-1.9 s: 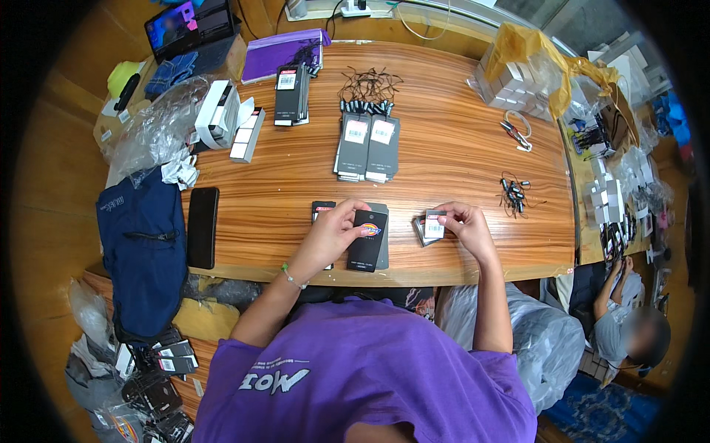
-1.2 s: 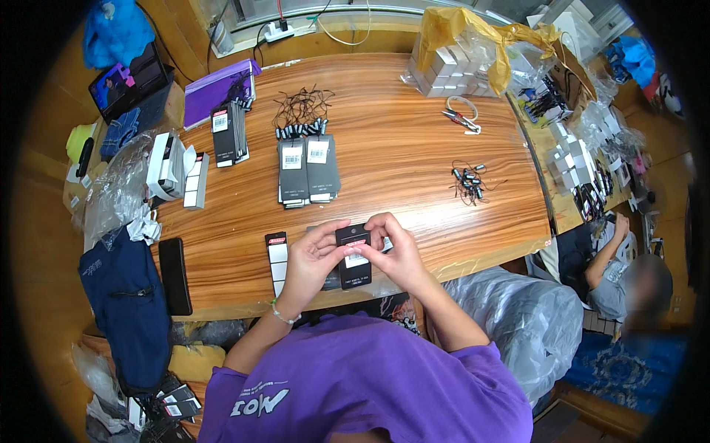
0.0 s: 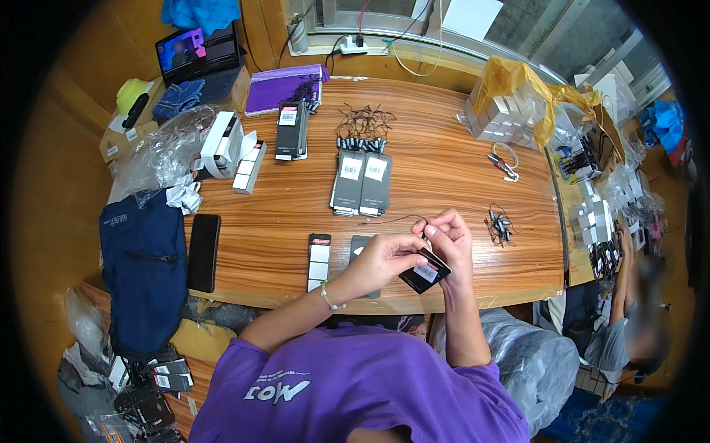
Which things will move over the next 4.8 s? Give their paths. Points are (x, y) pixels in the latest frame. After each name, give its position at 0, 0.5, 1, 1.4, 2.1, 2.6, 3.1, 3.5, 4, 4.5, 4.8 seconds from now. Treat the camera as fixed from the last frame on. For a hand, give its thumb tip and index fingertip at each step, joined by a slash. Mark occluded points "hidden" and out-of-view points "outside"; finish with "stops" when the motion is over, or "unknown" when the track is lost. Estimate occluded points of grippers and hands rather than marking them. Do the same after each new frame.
black logo hang tag: (425, 271) (388, 254) (365, 218) (365, 219) (380, 212) (342, 189) (362, 217) (376, 249) (385, 242) (354, 251) (356, 253)
small barcode tag: (427, 269) (391, 251) hidden hidden hidden hidden hidden (381, 246) hidden hidden hidden
black string with seal: (397, 219) (417, 205) hidden hidden hidden (372, 222) (393, 212) (408, 217) (393, 227) hidden hidden
long white label tag: (318, 262) (318, 262) (318, 262) (318, 262) (318, 262) (318, 262) (318, 262) (318, 262) (319, 266) (328, 243) (330, 238)
left hand: (422, 262)/(428, 257) (385, 243)/(390, 232) (363, 214)/(361, 207) (365, 219)/(364, 212) (373, 229)/(370, 218) (356, 223)/(363, 212) (367, 246)/(374, 237) (348, 243)/(346, 209) (320, 258)/(318, 229) (335, 232)/(332, 218) (345, 235)/(345, 220)
right hand: (434, 224)/(437, 220) (461, 172)/(464, 164) (381, 219)/(385, 207) (379, 217)/(384, 209) (384, 210)/(394, 203) (380, 213)/(375, 200) (406, 192)/(404, 191) (445, 191)/(438, 183) (434, 198)/(431, 179) (354, 228)/(356, 208) (364, 223)/(372, 205)

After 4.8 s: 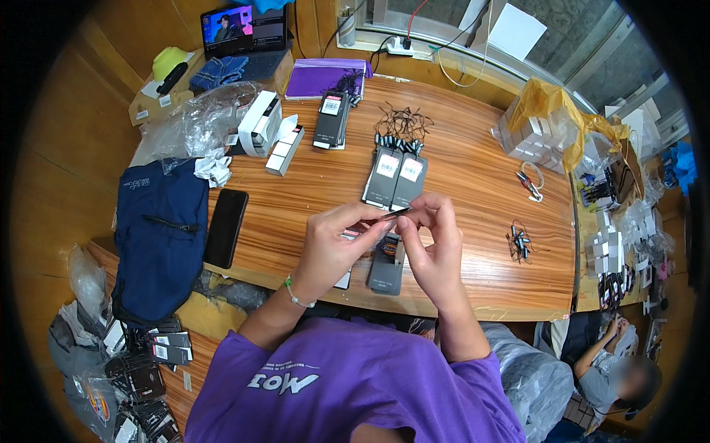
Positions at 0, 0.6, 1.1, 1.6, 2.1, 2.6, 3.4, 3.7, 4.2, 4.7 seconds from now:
black logo hang tag: (392, 246) (391, 247) (396, 246) (397, 243) (403, 250) (409, 257) (375, 231) (382, 208) (385, 233) (381, 242)
small barcode tag: hidden hidden hidden hidden hidden hidden (381, 220) (383, 223) (385, 229) (385, 236)
black string with seal: hidden hidden hidden hidden (426, 209) hidden hidden (391, 206) (388, 209) (392, 224)
long white label tag: (372, 227) (375, 229) (389, 208) (367, 191) (351, 192) (374, 197) (383, 179) (365, 224) hidden hidden
left hand: (383, 227)/(385, 212) (382, 225)/(384, 213) (378, 227)/(387, 215) (379, 219)/(394, 209) (369, 226)/(383, 217) (401, 228)/(378, 199) (377, 205)/(382, 185) (372, 208)/(380, 193) (375, 205)/(381, 200) (384, 217)/(387, 218)
right hand: (403, 218)/(414, 202) (402, 218)/(412, 201) (399, 215)/(399, 198) (406, 202)/(405, 205) (459, 195)/(452, 199) (459, 185)/(449, 183) (436, 204)/(432, 201) (415, 204)/(416, 197) (394, 215)/(403, 201) (396, 224)/(402, 208)

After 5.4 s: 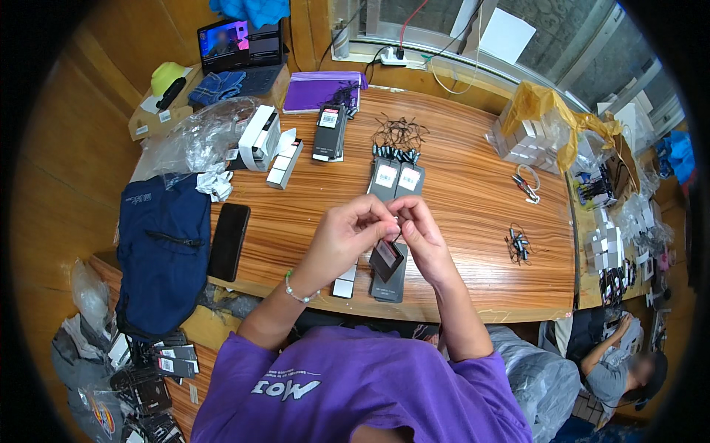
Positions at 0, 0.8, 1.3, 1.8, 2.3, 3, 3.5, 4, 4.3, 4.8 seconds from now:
black logo hang tag: (386, 260) (383, 222) (368, 176) (377, 187) (383, 189) stops
small barcode tag: (387, 254) (392, 206) (373, 161) (380, 171) stops
black string with seal: (397, 230) (404, 178) (405, 153) (406, 131) (398, 133) (390, 147) hidden hidden hidden hidden
long white label tag: hidden (369, 246) (350, 205) (367, 216) (376, 216) hidden hidden hidden hidden hidden
black logo hang tag: (389, 275) (389, 275) (389, 275) (389, 275) (389, 275) (389, 275) (389, 275) (391, 276) (406, 277) (400, 270)
small barcode tag: (440, 270) (440, 270) (440, 270) (440, 270) (440, 270) (440, 270) (440, 270) (447, 271) (414, 269) (408, 263)
left hand: (394, 227)/(391, 222) (385, 215)/(389, 177) (374, 171)/(378, 143) (381, 180)/(381, 159) (382, 179)/(385, 161) (381, 250)/(377, 213) (385, 273)/(388, 239) (390, 266)/(393, 248) (403, 267)/(407, 247) (397, 260)/(399, 242)
right hand: (405, 219)/(387, 207) (435, 145)/(419, 146) (386, 175)/(379, 158) (423, 108)/(421, 100) (401, 106)/(399, 103) (420, 153)/(423, 147) (444, 273)/(445, 256) (448, 265)/(447, 261) (441, 258)/(446, 245) (511, 229)/(517, 232)

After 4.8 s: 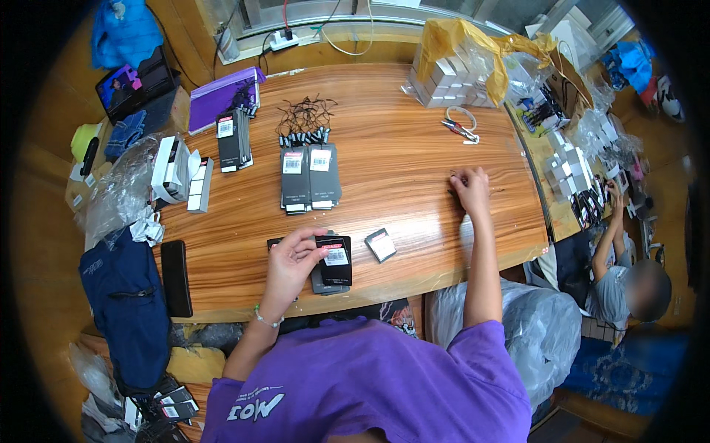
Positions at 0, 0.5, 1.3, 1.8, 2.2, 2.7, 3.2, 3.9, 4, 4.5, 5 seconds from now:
black logo hang tag: (334, 260) (372, 243) (348, 258) (310, 215) (308, 211) (306, 217) (312, 220) (287, 197) (304, 214) (340, 231) (322, 237)
small barcode tag: (334, 254) (372, 239) (345, 251) (309, 213) hidden hidden hidden hidden hidden hidden hidden
black string with seal: (461, 184) (388, 208) (373, 209) (342, 211) hidden hidden hidden (333, 233) (338, 220) (347, 215) (324, 212)
long white label tag: (274, 248) (274, 248) (274, 248) (274, 248) (274, 248) (274, 248) (274, 248) (274, 248) (274, 248) (274, 248) (275, 273)
left hand: (326, 251)/(323, 232) (361, 234)/(365, 224) (334, 242)/(336, 228) (305, 217)/(300, 205) (305, 216)/(296, 204) (308, 216)/(300, 204) (311, 223)/(310, 213) (317, 237)/(324, 232) (320, 241)/(325, 235) (292, 251)/(282, 218) (280, 255)/(277, 237)
right hand: (455, 178)/(463, 178) (395, 207)/(395, 204) (423, 186)/(419, 175) (347, 214)/(339, 198) (325, 217)/(324, 199) (321, 210)/(320, 200) (322, 211)/(325, 191) (338, 204)/(335, 200) (352, 189)/(348, 188) (371, 165)/(376, 137) (339, 193)/(339, 168)

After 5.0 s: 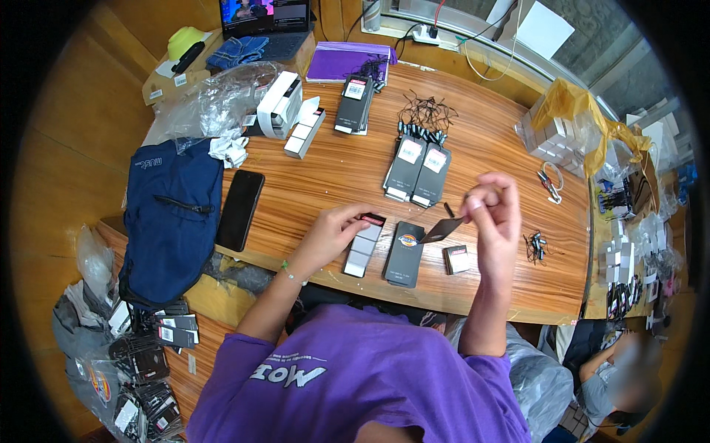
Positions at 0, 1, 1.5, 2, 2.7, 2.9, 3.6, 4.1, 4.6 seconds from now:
black logo hang tag: (440, 230) (427, 227) (428, 212) (431, 213) (435, 216) (435, 204) (374, 213) (339, 216) hidden
small barcode tag: hidden hidden hidden hidden hidden hidden (376, 203) (342, 208) hidden
black string with seal: (450, 209) hidden hidden (463, 197) (452, 198) (449, 198) (364, 181) (312, 179) hidden
long white label tag: (364, 245) (406, 219) (416, 200) (399, 183) hidden hidden hidden hidden (308, 208)
left hand: (368, 229)/(372, 211) (416, 205)/(416, 189) (422, 208)/(428, 193) (420, 210)/(432, 204) (437, 219)/(431, 204) (428, 205)/(425, 191) (369, 187)/(366, 187) (350, 188)/(350, 191) (330, 181)/(332, 182)
right hand: (471, 199)/(479, 178) (438, 200)/(443, 188) (441, 195)/(441, 178) (489, 176)/(483, 177) (513, 158)/(505, 154) (499, 171)/(490, 165) (394, 195)/(396, 177) (364, 188)/(371, 167) (338, 177)/(344, 153)

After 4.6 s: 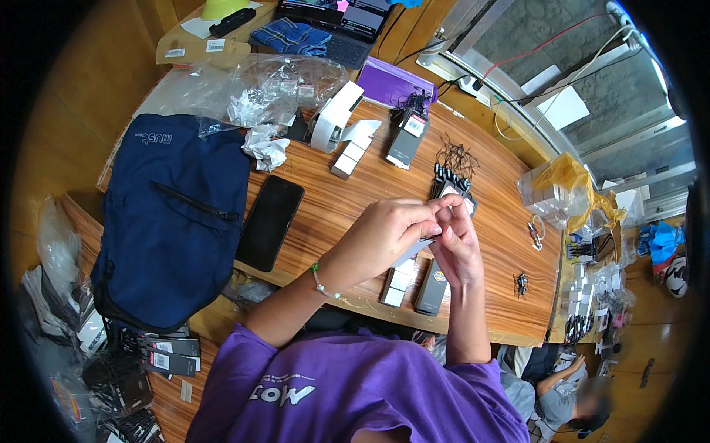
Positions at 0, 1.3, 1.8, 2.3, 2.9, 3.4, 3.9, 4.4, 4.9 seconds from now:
black logo hang tag: hidden (472, 287) (462, 254) (458, 232) (435, 209) (444, 213) stops
small barcode tag: hidden hidden hidden (465, 224) (440, 198) (452, 202) stops
black string with seal: hidden (504, 254) (499, 236) (513, 211) (490, 166) (450, 164) (464, 175) hidden hidden
long white label tag: (409, 251) (458, 281) hidden hidden (417, 220) (422, 221) (428, 223) stops
black logo hang tag: (433, 287) (433, 287) (433, 287) (433, 287) (433, 287) (433, 287) (433, 287) (431, 290) (450, 293)
left hand: (433, 229)/(427, 228) (493, 256)/(492, 239) (468, 269)/(470, 241) (462, 215)/(466, 204) (441, 186)/(442, 183) (446, 223)/(451, 205) (432, 292)/(437, 256) (435, 285)/(439, 266) (450, 284)/(454, 266)
right hand: (449, 230)/(441, 203) (489, 251)/(480, 255) (483, 241)/(473, 240) (497, 206)/(488, 203) (512, 137)/(501, 138) (455, 132)/(451, 137) (470, 287)/(472, 269) (474, 288)/(474, 281) (497, 281)/(500, 272)

